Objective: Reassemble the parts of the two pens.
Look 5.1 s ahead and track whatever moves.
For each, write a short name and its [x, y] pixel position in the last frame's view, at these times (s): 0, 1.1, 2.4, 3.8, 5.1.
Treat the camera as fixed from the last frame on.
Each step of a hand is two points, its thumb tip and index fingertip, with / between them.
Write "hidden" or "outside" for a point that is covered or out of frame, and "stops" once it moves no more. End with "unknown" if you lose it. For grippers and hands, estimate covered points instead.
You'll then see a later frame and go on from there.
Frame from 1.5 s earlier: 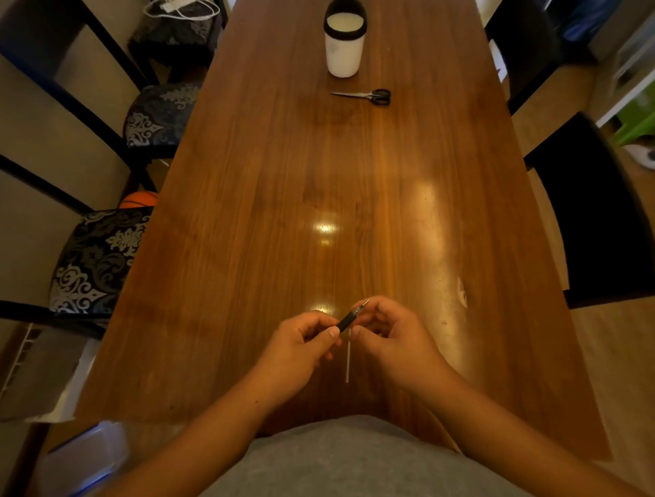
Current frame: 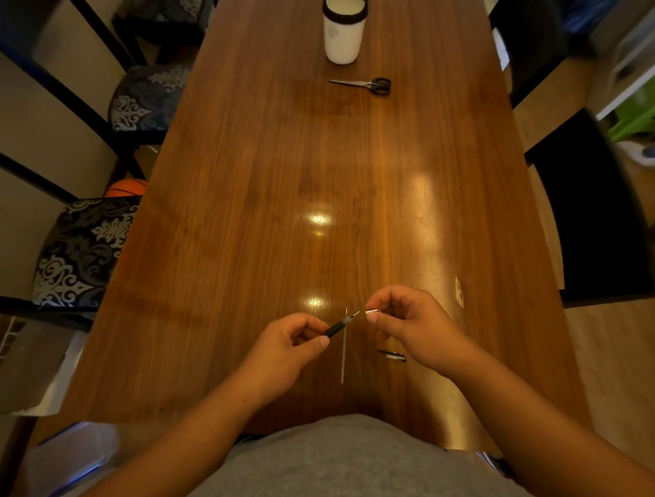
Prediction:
pen barrel with black grip: [334, 329] [367, 320] [365, 321] [363, 326] [329, 335]
silver cone pen tip: [372, 310] hidden [384, 303] hidden [348, 321]
clear pen cap with black clip: [393, 356] [393, 356] [393, 356] [393, 356] [386, 336]
left hand: [325, 339]/[331, 330] [357, 328]/[372, 331] [354, 329]/[367, 332] [355, 335]/[358, 335] [324, 344]/[325, 340]
right hand: [366, 315]/[365, 312] [381, 302]/[381, 306] [380, 305]/[373, 305] [377, 308]/[376, 316] [389, 333]/[384, 332]

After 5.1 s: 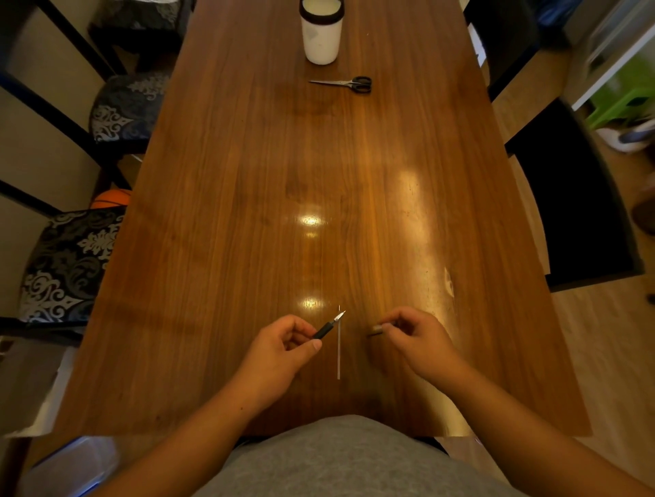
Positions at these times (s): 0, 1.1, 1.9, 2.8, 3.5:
pen barrel with black grip: [322, 331] [340, 334] [336, 335] [308, 334] [317, 333]
silver cone pen tip: [340, 316] [359, 321] hidden hidden hidden
clear pen cap with black clip: [379, 329] [376, 313] [356, 320] [319, 321] [324, 316]
left hand: [318, 341]/[318, 336] [333, 345]/[336, 335] [327, 343]/[332, 343] [300, 342]/[295, 350] [314, 345]/[302, 350]
right hand: [381, 325]/[376, 325] [375, 308]/[367, 309] [353, 319]/[345, 319] [385, 368]/[399, 326] [387, 368]/[399, 327]

